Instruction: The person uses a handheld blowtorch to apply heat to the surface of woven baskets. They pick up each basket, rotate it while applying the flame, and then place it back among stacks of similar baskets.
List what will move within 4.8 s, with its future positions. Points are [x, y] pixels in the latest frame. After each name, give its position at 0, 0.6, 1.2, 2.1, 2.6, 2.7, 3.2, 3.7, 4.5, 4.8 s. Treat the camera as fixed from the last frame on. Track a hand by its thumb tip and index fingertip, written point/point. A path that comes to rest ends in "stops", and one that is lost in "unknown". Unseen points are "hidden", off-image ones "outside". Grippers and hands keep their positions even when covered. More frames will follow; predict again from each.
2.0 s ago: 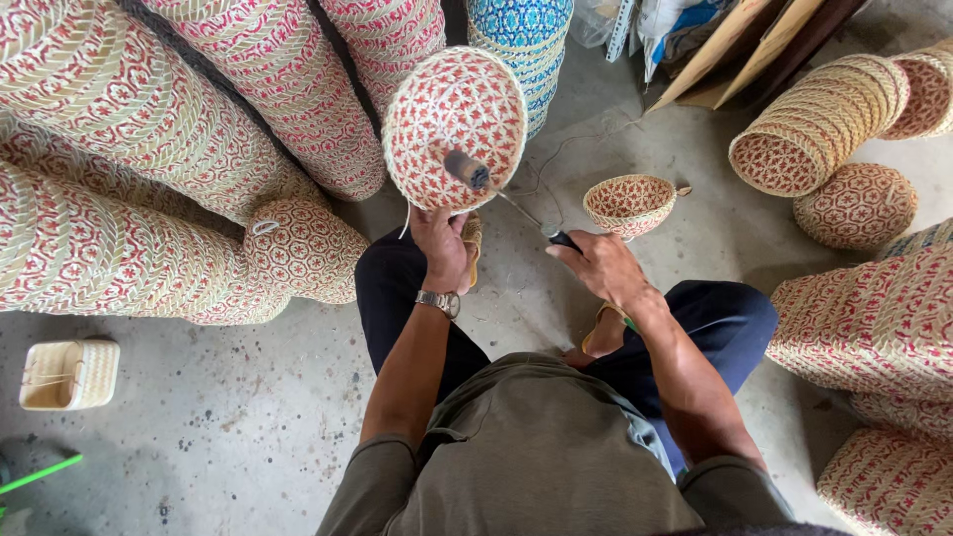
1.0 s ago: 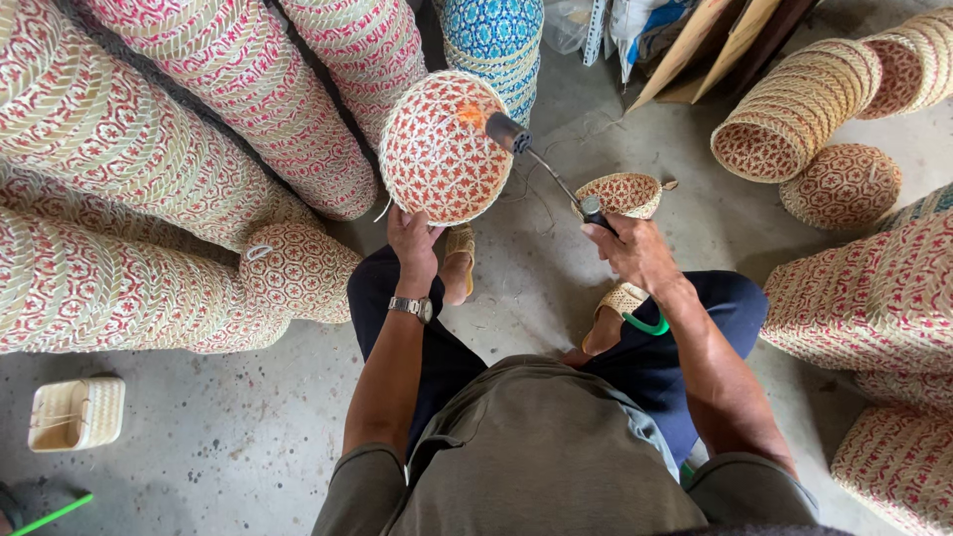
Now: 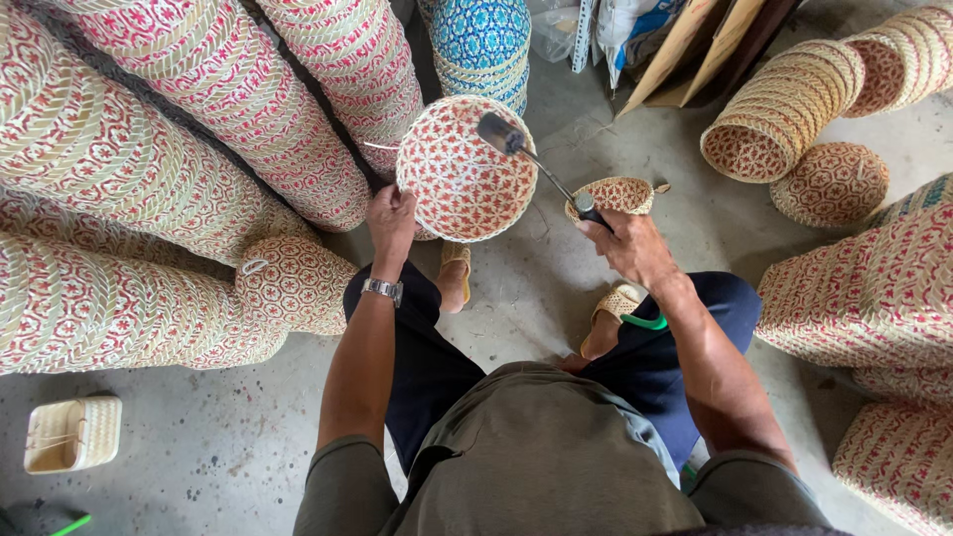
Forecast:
blowtorch with green hose: [552, 179] [578, 161] [592, 150] [531, 205] [636, 167] [657, 147] [665, 148] [627, 139] [602, 176] [599, 175]
red-patterned woven dome basket: [466, 168] [482, 188] [512, 223] [408, 119] [281, 209] [259, 233] [214, 336] [215, 338] [250, 281] [264, 271]
left hand: [409, 194]/[413, 192] [419, 188]/[418, 195] [553, 308]/[541, 261] [351, 173]/[367, 150] [247, 261]/[251, 232] [225, 285]/[231, 258] [203, 385]/[196, 357] [209, 400]/[203, 379] [232, 340]/[234, 323] [238, 307]/[214, 334]
right hand: [580, 226]/[595, 239] [598, 225]/[610, 235] [580, 218]/[597, 229] [582, 245]/[594, 266] [638, 216]/[634, 243] [658, 213]/[648, 237] [661, 205]/[650, 230] [628, 199]/[624, 221] [607, 233]/[612, 260] [605, 235]/[610, 262]

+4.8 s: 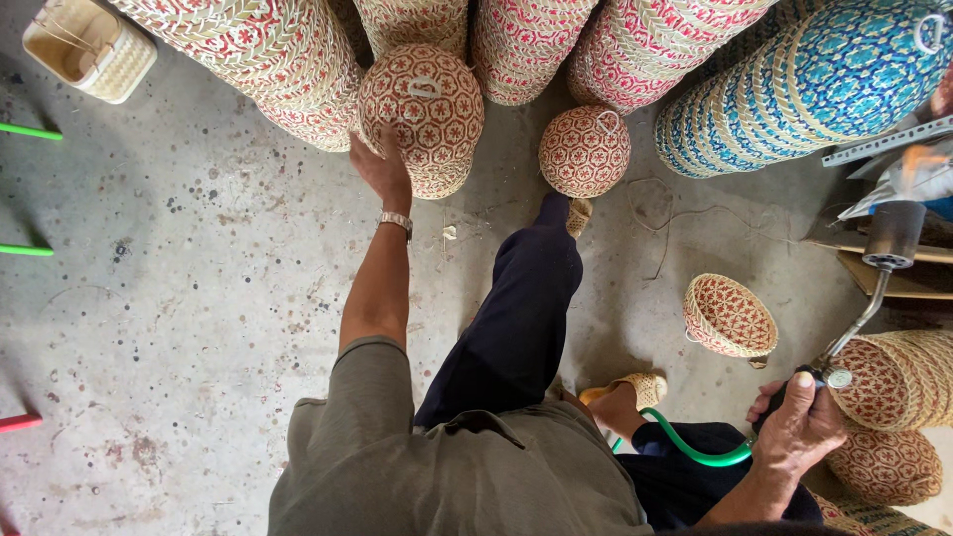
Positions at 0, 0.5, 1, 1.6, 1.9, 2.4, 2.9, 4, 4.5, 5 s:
blowtorch with green hose: [861, 320] [859, 325] [861, 326] [855, 314] [917, 330] outside outside [803, 302] [830, 327] [786, 332]
red-patterned woven dome basket: [421, 104] [424, 97] [415, 93] [450, 128] stops
red-patterned woven dome basket: [730, 316] [730, 316] [730, 316] [730, 316] [730, 316] [730, 316] [730, 316] [646, 149] [651, 128] [647, 86]
left hand: [388, 124]/[346, 128] [430, 131]/[376, 85] [440, 112]/[425, 75] [414, 112]/[391, 63] [490, 152]/[490, 93] [655, 239]/[677, 220] [745, 348]/[787, 325] [623, 126]/[617, 148] [605, 97]/[637, 92] [576, 99]/[619, 89]
right hand: [807, 373]/[776, 392] [806, 373]/[782, 384] [807, 374]/[783, 387] [806, 363]/[778, 379] [855, 369]/[823, 383] [919, 366]/[905, 374] outside/[943, 411] [819, 374]/[800, 400] [831, 403]/[808, 428] [798, 406]/[781, 431]

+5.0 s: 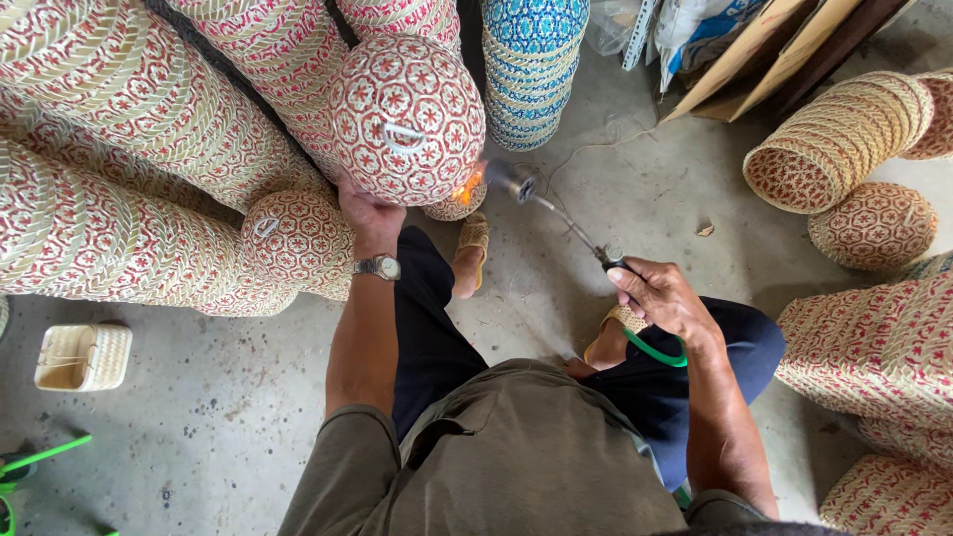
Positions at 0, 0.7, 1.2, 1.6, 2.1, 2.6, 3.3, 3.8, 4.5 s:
blowtorch with green hose: [570, 225] [602, 185] [584, 204] [602, 202] [600, 165] [567, 207] [585, 210] [609, 164] [574, 215]
red-patterned woven dome basket: [405, 121] [415, 126] [436, 149] [434, 122] [451, 139] [440, 137] [429, 109] [444, 115] [445, 119]
left hand: [334, 168]/[363, 141] [322, 114]/[351, 103] [366, 126]/[381, 142] [348, 124]/[369, 125] [406, 148]/[419, 167] [417, 146]/[424, 133] [353, 127]/[373, 109] [386, 121]/[395, 111] [389, 126]/[406, 116]
right hand: [612, 271]/[623, 296] [643, 239]/[644, 270] [630, 252]/[637, 279] [641, 247]/[641, 273] [632, 227]/[639, 252] [616, 257]/[627, 279] [628, 252]/[636, 280] [652, 221]/[654, 253] [622, 250]/[634, 278]

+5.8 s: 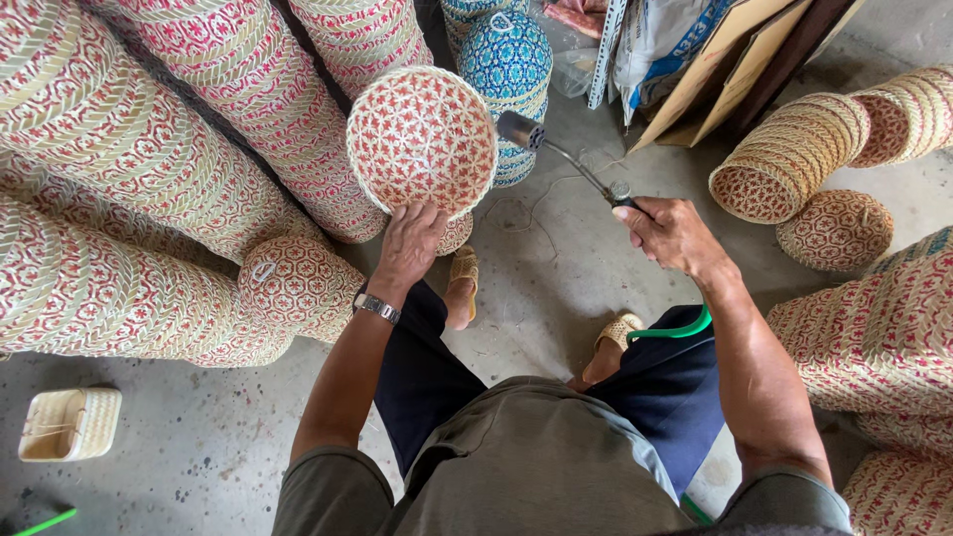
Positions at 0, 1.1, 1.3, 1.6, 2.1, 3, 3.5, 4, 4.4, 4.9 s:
blowtorch with green hose: [579, 168] [601, 142] [588, 154] [582, 167] [521, 240] [537, 228] [535, 245] [555, 216] [547, 190] [538, 193]
red-patterned woven dome basket: [421, 143] [533, 238] [537, 258] [517, 234] [440, 165] [404, 170] [387, 171] [423, 180] [461, 188] [479, 185]
left hand: [434, 228]/[442, 210] [530, 254]/[510, 212] [486, 235]/[468, 212] [460, 241]/[465, 238] [424, 228]/[411, 211] [405, 235]/[386, 222] [401, 233]/[393, 222] [409, 237]/[398, 229] [430, 235]/[423, 225] [445, 230]/[439, 219]
right hand: [616, 211]/[633, 238] [593, 217]/[614, 221] [597, 227]/[615, 225] [599, 226]/[609, 236] [558, 275]/[568, 271] [572, 277]/[580, 277] [581, 281]/[592, 287] [591, 257]/[607, 277] [582, 235]/[598, 253] [569, 243]/[583, 246]

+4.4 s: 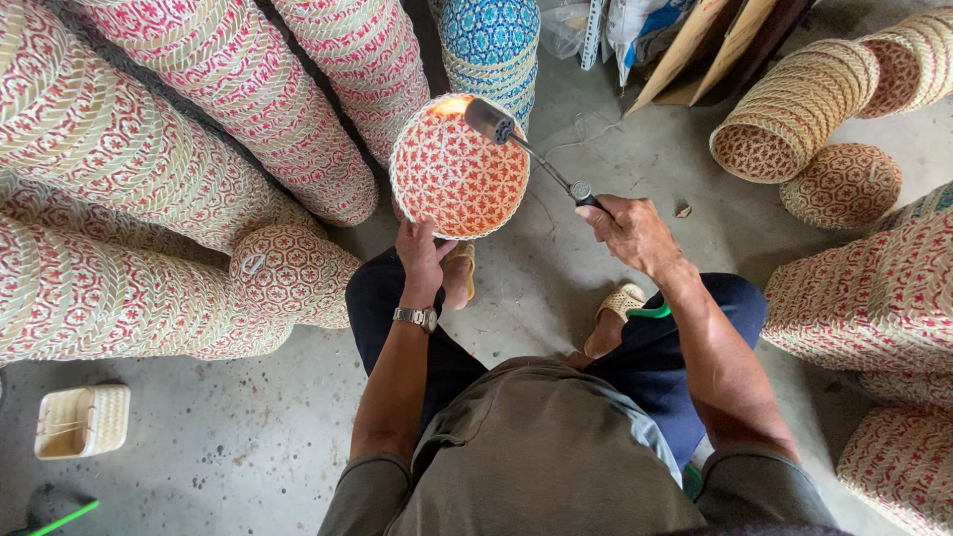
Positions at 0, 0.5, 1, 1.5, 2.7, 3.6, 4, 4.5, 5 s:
blowtorch with green hose: [546, 165] [538, 169] [529, 180] [555, 176] [622, 110] [544, 162] [649, 133] [640, 167] [618, 172]
red-patterned woven dome basket: [459, 165] [478, 161] [484, 163] [443, 172] [530, 177] [524, 116] [384, 121] [222, 234] [229, 269]
left hand: [429, 216]/[422, 206] [444, 210]/[438, 199] [430, 201]/[441, 198] [388, 189]/[394, 181] [493, 216]/[454, 179] [483, 205]/[486, 198] [395, 188]/[397, 168] [212, 284]/[212, 266] [225, 320]/[229, 301]
right hand: [584, 212]/[601, 231] [570, 221]/[586, 223] [563, 227]/[574, 236] [598, 219]/[611, 248] [601, 174]/[623, 192] [586, 210]/[602, 206] [665, 202]/[666, 230] [648, 225]/[652, 257] [627, 234]/[629, 261]

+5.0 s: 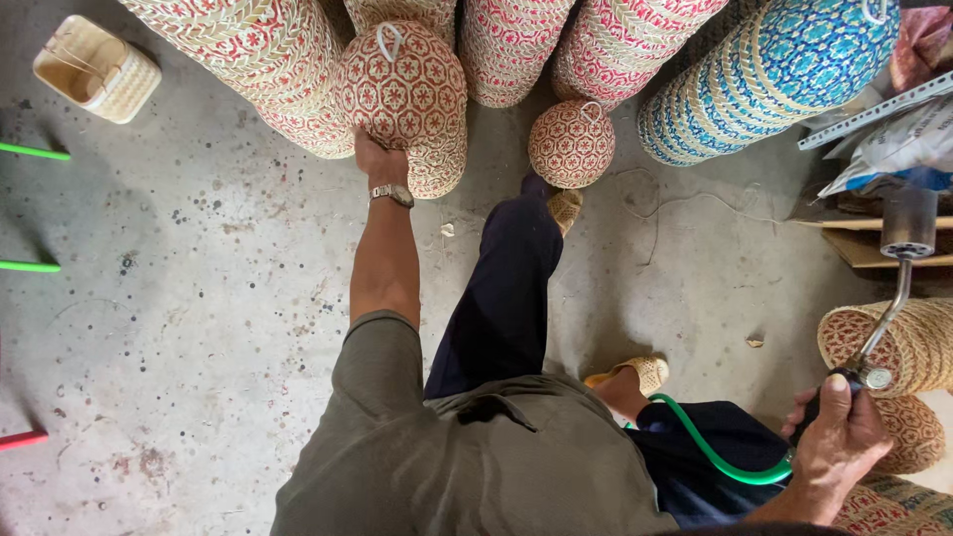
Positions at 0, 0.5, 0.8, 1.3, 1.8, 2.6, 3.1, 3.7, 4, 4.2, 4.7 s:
blowtorch with green hose: [889, 316] [880, 316] [883, 313] [920, 316] outside [930, 290] [930, 281] [904, 269] [886, 270] [891, 283] [840, 265]
red-patterned woven dome basket: [399, 85] [417, 89] stops
red-patterned woven dome basket: [570, 144] [570, 144] [570, 144] [570, 144] [570, 144] [566, 133] [582, 138] [726, 220] [734, 242] [761, 251] [719, 216]
left hand: [354, 126]/[367, 110] [381, 105]/[349, 108] [441, 116]/[385, 63] [441, 119]/[388, 78] [557, 163]/[562, 139] [575, 117]/[574, 109] [576, 131]/[583, 123] [678, 209]/[681, 198] [666, 240]/[664, 238] [681, 216]/[662, 199] [665, 226]/[672, 209]
right hand: [837, 375]/[807, 394] [825, 378]/[798, 398] [829, 375]/[800, 392] [852, 372]/[824, 385] [859, 352]/[845, 369] [845, 337]/[838, 343] [840, 325]/[848, 327] [820, 314]/[811, 305] [799, 323]/[799, 313] [785, 330]/[803, 322] [767, 333]/[788, 337]

